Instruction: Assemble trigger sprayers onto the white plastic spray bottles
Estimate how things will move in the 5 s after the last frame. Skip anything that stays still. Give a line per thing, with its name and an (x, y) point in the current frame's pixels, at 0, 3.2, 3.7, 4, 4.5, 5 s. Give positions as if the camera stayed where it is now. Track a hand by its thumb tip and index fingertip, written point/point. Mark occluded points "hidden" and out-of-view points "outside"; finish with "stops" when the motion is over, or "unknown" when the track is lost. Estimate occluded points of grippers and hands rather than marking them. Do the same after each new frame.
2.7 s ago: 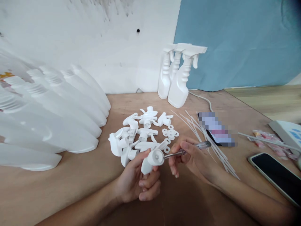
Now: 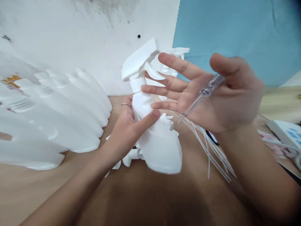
clear-handled screwdriver: (200, 97) (203, 108) (202, 98) (202, 93) (184, 127) (183, 117)
white plastic spray bottle: (158, 137) (54, 147) stops
white trigger sprayer head: (140, 64) (188, 96) (193, 98) (191, 93) (172, 118) (171, 111)
right hand: (203, 55)/(160, 61) (189, 97)/(194, 102) (193, 101)/(195, 103) (189, 95)/(190, 98) (176, 126)/(172, 117) (173, 116)/(170, 112)

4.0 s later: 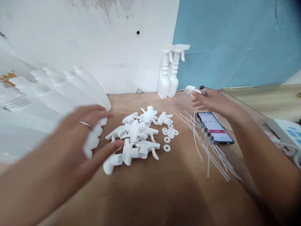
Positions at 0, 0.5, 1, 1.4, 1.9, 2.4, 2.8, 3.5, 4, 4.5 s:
clear-handled screwdriver: (203, 92) (184, 126) (183, 116) (199, 119) (191, 146) (185, 149) (185, 138) (180, 158) (181, 148) (174, 152)
white trigger sprayer head: (191, 91) (172, 117) (171, 110) (187, 113) (168, 131) (153, 144) (149, 141) (145, 146) (145, 152) (142, 145)
left hand: (125, 150)/(118, 119) (147, 151)/(135, 126) (149, 141)/(142, 119) (163, 159)/(166, 146) (160, 155)/(157, 140) (150, 141)/(151, 136) (146, 135)/(148, 141) (149, 137)/(148, 140) (150, 137)/(150, 143) (143, 132)/(148, 139)
right hand: (190, 93)/(191, 97) (176, 125)/(172, 115) (173, 114)/(170, 111) (188, 117)/(186, 116) (178, 127)/(175, 144) (179, 126)/(169, 142) (189, 138)/(177, 137) (177, 160)/(167, 156) (180, 146)/(175, 150) (173, 153)/(165, 151)

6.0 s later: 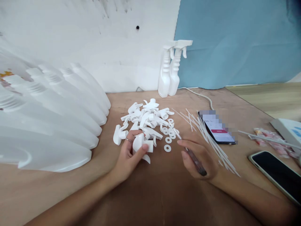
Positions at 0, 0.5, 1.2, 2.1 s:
clear-handled screwdriver: (190, 153) (196, 142) (173, 67) (190, 100)
white trigger sprayer head: (142, 146) (147, 149) (147, 151) hidden
white plastic spray bottle: (164, 81) (164, 81) (164, 81) (152, 131)
white trigger sprayer head: (169, 48) (169, 48) (169, 48) (123, 56)
left hand: (146, 142)/(144, 137) (152, 151)/(154, 138) (149, 146)/(152, 139) (145, 133)/(144, 120)
right hand: (183, 153)/(177, 145) (191, 136)/(186, 140) (183, 49)/(179, 60) (178, 73)/(169, 70)

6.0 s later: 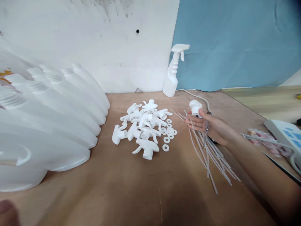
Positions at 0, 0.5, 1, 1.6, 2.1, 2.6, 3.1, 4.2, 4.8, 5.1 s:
clear-handled screwdriver: (206, 130) (208, 128) (203, 138) (192, 153) (175, 146) (176, 160) (179, 159) (168, 147) (169, 143) (194, 131)
white trigger sprayer head: (196, 107) (200, 105) (189, 112) (146, 144) (140, 141) (141, 146) (143, 148) (142, 151) (137, 141) (135, 148)
right hand: (196, 110)/(191, 114) (202, 106)/(193, 111) (197, 112)/(187, 124) (181, 153)/(166, 139) (173, 151)/(166, 143) (175, 159)/(164, 151) (178, 160)/(165, 152) (177, 143)/(173, 147) (176, 144)/(167, 138) (190, 129)/(186, 127)

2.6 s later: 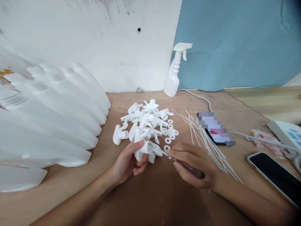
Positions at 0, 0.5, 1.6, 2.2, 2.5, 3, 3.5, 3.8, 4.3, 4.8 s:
clear-handled screwdriver: (179, 162) (182, 162) (170, 149) (171, 144) (196, 133) (194, 133) (190, 87) (188, 91) (184, 99) (177, 133)
white trigger sprayer head: (142, 148) (144, 150) (143, 152) (138, 143) (136, 149) (132, 141) (132, 150) (132, 152) (130, 154) (130, 154)
white plastic spray bottle: (172, 81) (172, 81) (172, 81) (172, 81) (172, 81) (172, 81) (172, 81) (171, 80) (168, 81) (139, 133)
white trigger sprayer head: (182, 48) (182, 48) (182, 48) (182, 48) (182, 48) (182, 48) (182, 48) (182, 48) (216, 38) (185, 88)
left hand: (144, 141)/(147, 149) (144, 140)/(144, 153) (143, 141)/(140, 161) (135, 140)/(144, 148) (140, 153)/(137, 144) (140, 142)/(132, 133) (134, 147)/(131, 140) (133, 145)/(136, 138) (133, 146)/(128, 133) (135, 153)/(129, 137)
right hand: (177, 161)/(166, 153) (180, 162)/(168, 154) (179, 145)/(175, 148) (179, 146)/(169, 139) (192, 130)/(188, 128) (190, 129)/(186, 129) (193, 73)/(187, 75) (174, 76)/(177, 70) (171, 76)/(177, 78) (169, 101)/(168, 109)

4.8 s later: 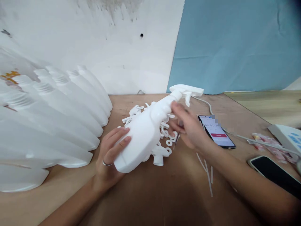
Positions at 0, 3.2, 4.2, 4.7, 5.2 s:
clear-handled screwdriver: (178, 135) (205, 117) (187, 147) (187, 149) (194, 155)
white plastic spray bottle: (141, 135) (37, 174) stops
white trigger sprayer head: (186, 92) (197, 96) (147, 146) (149, 145) (151, 154)
left hand: (136, 154)/(131, 139) (123, 159)/(124, 153) (142, 144)/(153, 155) (145, 142)/(153, 158) (150, 146)/(152, 165)
right hand: (171, 104)/(170, 112) (192, 99)/(193, 99) (202, 120)/(183, 141) (178, 151)/(175, 144) (184, 153)/(181, 153)

